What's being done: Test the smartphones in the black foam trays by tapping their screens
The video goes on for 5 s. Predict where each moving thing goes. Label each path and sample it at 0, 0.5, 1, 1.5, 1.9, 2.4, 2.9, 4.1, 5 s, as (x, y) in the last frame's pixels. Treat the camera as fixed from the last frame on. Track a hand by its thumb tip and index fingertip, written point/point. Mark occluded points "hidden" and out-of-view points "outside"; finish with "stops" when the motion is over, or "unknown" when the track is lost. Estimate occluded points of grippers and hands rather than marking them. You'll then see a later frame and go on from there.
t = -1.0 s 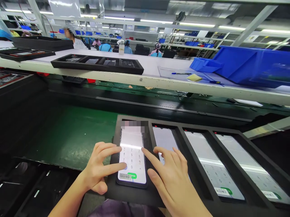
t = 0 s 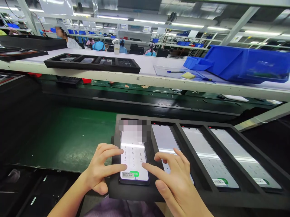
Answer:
left hand: (100, 195)/(125, 169) (113, 190)/(127, 168) (110, 183)/(127, 159) (106, 187)/(127, 160) (113, 195)/(126, 167) (151, 206)/(156, 171) (189, 205)/(180, 174) (198, 205)/(183, 175) (221, 200)/(207, 175)
right hand: (156, 181)/(143, 166) (152, 181)/(140, 166) (146, 178)/(135, 160) (155, 178)/(141, 166) (153, 176)/(140, 168) (220, 179)/(191, 163) (211, 182)/(189, 175) (216, 191)/(190, 174) (277, 190)/(239, 171)

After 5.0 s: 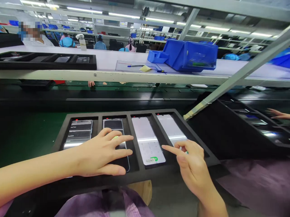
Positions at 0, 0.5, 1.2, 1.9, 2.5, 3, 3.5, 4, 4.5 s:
left hand: (126, 174)/(131, 156) (151, 167)/(151, 153) (149, 166)/(147, 152) (151, 176)/(150, 159) (155, 168)/(150, 159) (190, 165)/(180, 152) (192, 162)/(185, 148) (191, 160)/(183, 147) (186, 157)/(179, 146)
right hand: (176, 156)/(162, 147) (173, 155)/(160, 154) (167, 156)/(154, 149) (177, 157)/(160, 154) (239, 162)/(210, 146) (220, 157)/(200, 148) (212, 152)/(195, 147) (211, 152)/(193, 148) (210, 152)/(191, 142)

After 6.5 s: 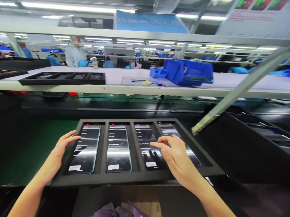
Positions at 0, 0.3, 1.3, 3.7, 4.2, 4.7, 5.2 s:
right hand: (163, 151)/(151, 146) (124, 133)/(119, 136) (120, 144)/(114, 149) (177, 127)/(167, 131) (173, 129)/(163, 130) (141, 131)/(134, 130) (122, 131)/(117, 127)

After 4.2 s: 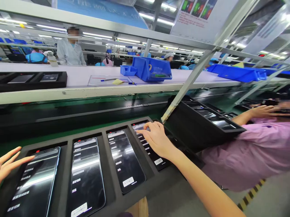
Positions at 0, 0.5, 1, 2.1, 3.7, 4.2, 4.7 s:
right hand: (144, 132)/(136, 134) (111, 146)/(104, 144) (87, 152)/(82, 145) (87, 151)/(84, 151) (164, 141)/(152, 140) (166, 163)/(153, 160) (107, 200)/(94, 198)

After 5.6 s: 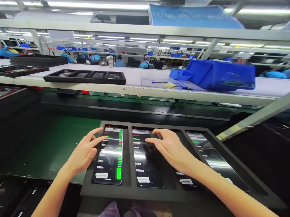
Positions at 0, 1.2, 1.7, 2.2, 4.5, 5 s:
right hand: (156, 141)/(146, 141) (254, 172)/(225, 166) (255, 195)/(221, 180) (179, 187)/(161, 176) (241, 165)/(215, 157) (255, 193)/(224, 181)

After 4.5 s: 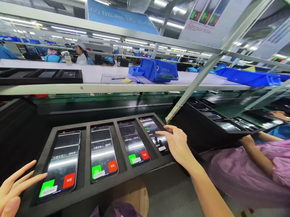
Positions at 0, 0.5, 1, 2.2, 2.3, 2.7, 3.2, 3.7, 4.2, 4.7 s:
right hand: (165, 134)/(155, 133) (172, 150)/(160, 149) (139, 158)/(127, 159) (107, 145)/(102, 147) (107, 146)/(103, 150) (106, 149)/(101, 155) (111, 150)/(103, 154) (121, 160)/(111, 164) (111, 154)/(102, 158) (110, 155)/(101, 160)

